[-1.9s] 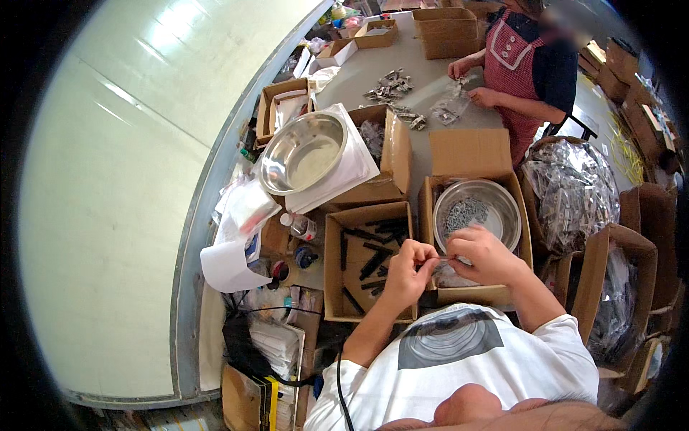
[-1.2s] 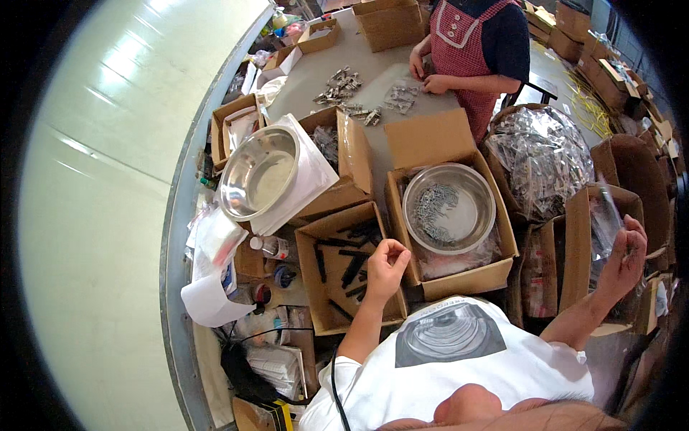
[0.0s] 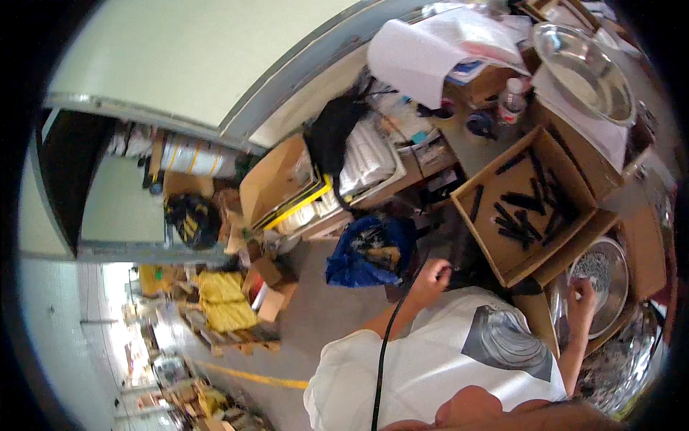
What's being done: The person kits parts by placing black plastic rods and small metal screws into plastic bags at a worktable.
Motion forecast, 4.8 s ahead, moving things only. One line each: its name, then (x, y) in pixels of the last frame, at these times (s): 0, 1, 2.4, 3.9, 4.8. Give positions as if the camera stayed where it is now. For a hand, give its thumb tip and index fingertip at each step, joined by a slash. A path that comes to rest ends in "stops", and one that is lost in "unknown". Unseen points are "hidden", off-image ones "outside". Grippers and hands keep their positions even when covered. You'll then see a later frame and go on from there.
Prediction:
clear plastic zip bag: (590, 289) (389, 280) (405, 314) (415, 291) (418, 331)
small wrapped bundle of black rods: hidden hidden (368, 249) (518, 197) (518, 197)
left hand: (447, 270)/(446, 265) (386, 281)/(394, 282) (405, 322)/(407, 323) (411, 291)/(416, 294) (411, 331)/(418, 333)
right hand: (573, 288)/(575, 285) (402, 274)/(398, 260) (384, 245)/(373, 242) (412, 264)/(403, 262) (396, 235)/(394, 225)

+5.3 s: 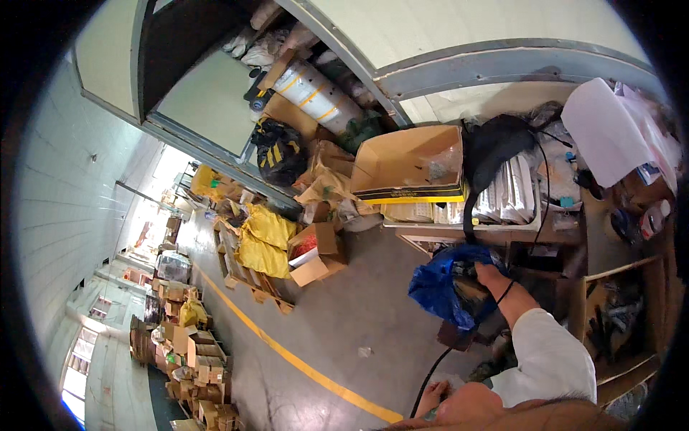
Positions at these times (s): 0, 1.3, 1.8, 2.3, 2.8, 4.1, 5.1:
clear plastic zip bag: (450, 384) hidden (568, 351) (585, 331) (586, 370) (591, 335) (602, 345)
large wrapped bundle of black rods: (466, 269) (483, 322) (605, 337) (624, 306) (631, 312) stops
few black plastic rods: hidden hidden hidden hidden hidden (598, 319) (634, 346)
left hand: (443, 379)/(449, 382) (469, 311)/(489, 308) (587, 307)/(597, 317) (584, 327)/(585, 333) (587, 366)/(582, 368) (580, 313)/(579, 317) (597, 336)/(603, 332)
right hand: (478, 278)/(478, 266) (488, 361)/(474, 354) (603, 378)/(628, 340) (645, 308)/(654, 303) (588, 378)/(598, 371) (592, 351)/(595, 343) (630, 349)/(637, 349)

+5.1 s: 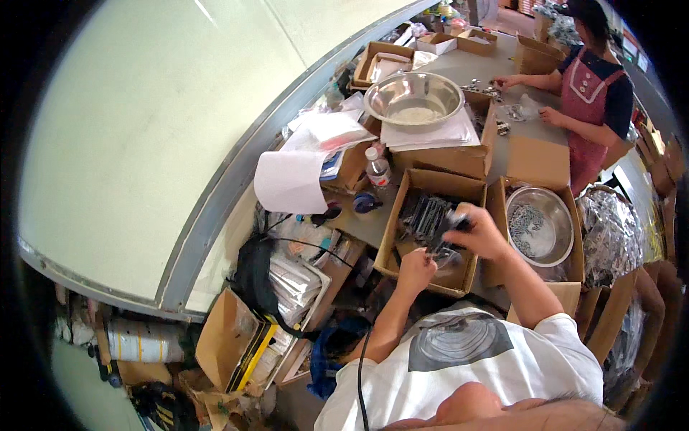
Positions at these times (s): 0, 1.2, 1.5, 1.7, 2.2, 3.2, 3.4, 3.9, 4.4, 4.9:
clear plastic zip bag: (442, 258) (451, 259) (450, 259) (449, 259) (449, 258) (454, 260) (454, 260) (447, 259) (452, 259) (459, 267)
few black plastic rods: (447, 231) (452, 261) (450, 260) (449, 260) (449, 259) (453, 261) (454, 261) (448, 260) (473, 262) (501, 264)
handful of small metal screws: hidden (529, 233) (540, 223) (538, 226) (537, 231) (522, 230) (475, 238) (452, 257) hidden hidden
left hand: (431, 262)/(433, 254) (444, 263)/(450, 249) (444, 262)/(449, 248) (442, 261)/(448, 249) (442, 261)/(448, 248) (447, 262)/(452, 249) (446, 264)/(452, 250) (445, 260)/(447, 247) (446, 259)/(449, 254) (456, 260)/(446, 261)
right hand: (446, 237)/(452, 226) (528, 227)/(525, 223) (554, 216)/(540, 207) (550, 224)/(539, 209) (544, 218)/(539, 218) (529, 213)/(524, 218) (479, 221)/(474, 226) (459, 266)/(457, 258) (460, 269)/(457, 261) (464, 267)/(467, 261)

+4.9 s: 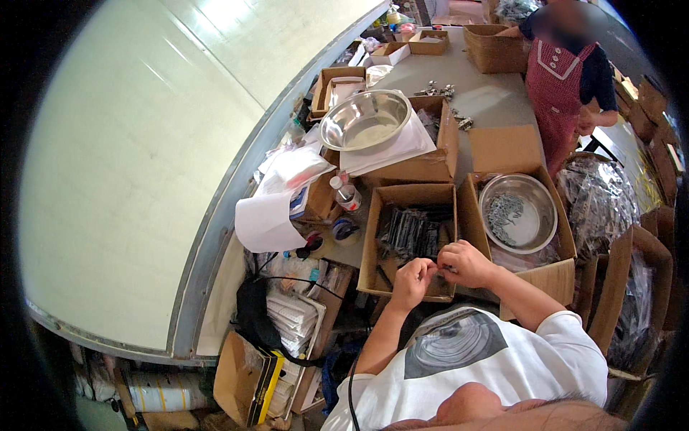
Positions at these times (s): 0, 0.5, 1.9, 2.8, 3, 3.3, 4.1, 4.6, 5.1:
clear plastic zip bag: (438, 274) (505, 249) hidden hidden hidden hidden hidden hidden hidden
clear plastic zip bag: hidden hidden (466, 251) (428, 277) (416, 276) (417, 273) (405, 270) (405, 265) (415, 265)
few black plastic rods: (479, 262) (510, 257) hidden hidden hidden hidden hidden hidden hidden
few black plastic rods: hidden hidden hidden hidden hidden hidden hidden (431, 257) (417, 231)
left hand: (434, 267)/(424, 271) (448, 249)/(438, 251) (461, 266)/(472, 266) (435, 276)/(441, 278) (435, 280)/(433, 278) (437, 282)/(433, 284) (388, 274)/(388, 273) (389, 272)/(395, 265) (406, 272)/(406, 263)
right hand: (444, 272)/(445, 265) (529, 244)/(536, 242) (482, 262)/(481, 258) (443, 289)/(435, 267) (440, 287)/(433, 271) (441, 285)/(440, 276) (440, 246)/(435, 247) (438, 251)/(439, 251) (416, 233)/(416, 221)

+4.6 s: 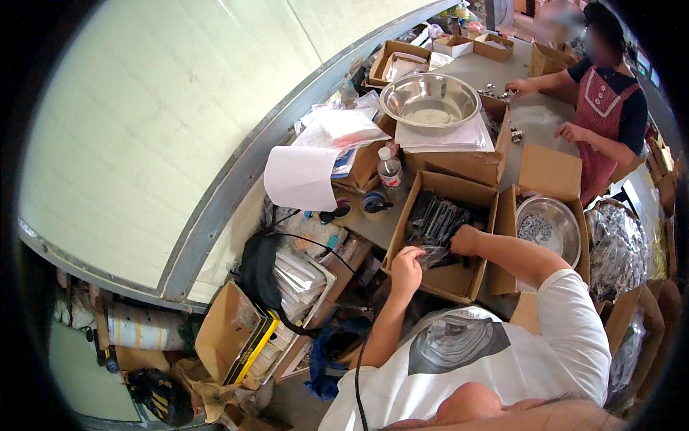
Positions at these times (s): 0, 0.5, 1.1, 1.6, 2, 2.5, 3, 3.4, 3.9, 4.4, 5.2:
clear plastic zip bag: (431, 255) (442, 259) (459, 262) (461, 268) (455, 267) stops
few black plastic rods: (452, 254) (456, 225) (460, 260) (459, 269) (454, 268) stops
left hand: (413, 259)/(421, 253) (432, 263)/(433, 255) (456, 268)/(458, 252) (456, 272)/(461, 256) (452, 270)/(457, 255) stops
right hand: (460, 251)/(460, 251) (455, 227)/(457, 216) (464, 267)/(458, 257) (528, 240)/(533, 220) (544, 223)/(540, 227) (565, 231)/(556, 218) (563, 228)/(552, 218) (556, 232)/(549, 220) (553, 237)/(550, 218) (551, 236)/(550, 218) (556, 230)/(548, 218)

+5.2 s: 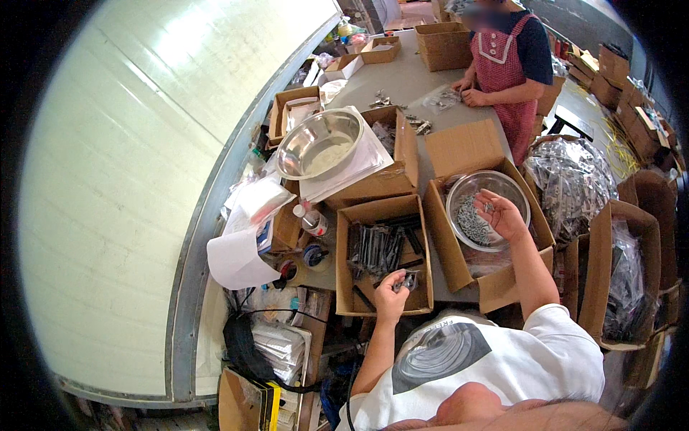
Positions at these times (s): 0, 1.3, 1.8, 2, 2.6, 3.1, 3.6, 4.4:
clear plastic zip bag: (407, 281) (409, 288) (408, 292) (407, 295) (450, 260) hidden hidden hidden
few black plastic rods: (407, 282) (413, 291) (427, 284) (433, 281) (458, 268) hidden hidden hidden
left hand: (404, 286)/(403, 272) (404, 286)/(401, 280) (404, 284)/(397, 280) (402, 286)/(391, 287) (399, 273)/(388, 273) (408, 275)/(403, 273) (412, 278)/(408, 275) (419, 290)/(425, 291)
right hand: (494, 199)/(481, 192) (425, 279)/(424, 274) (416, 287)/(412, 278) (416, 288)/(412, 281) (478, 249)/(482, 244) (534, 234)/(537, 232) (509, 254)/(513, 252) (461, 241)/(463, 242)

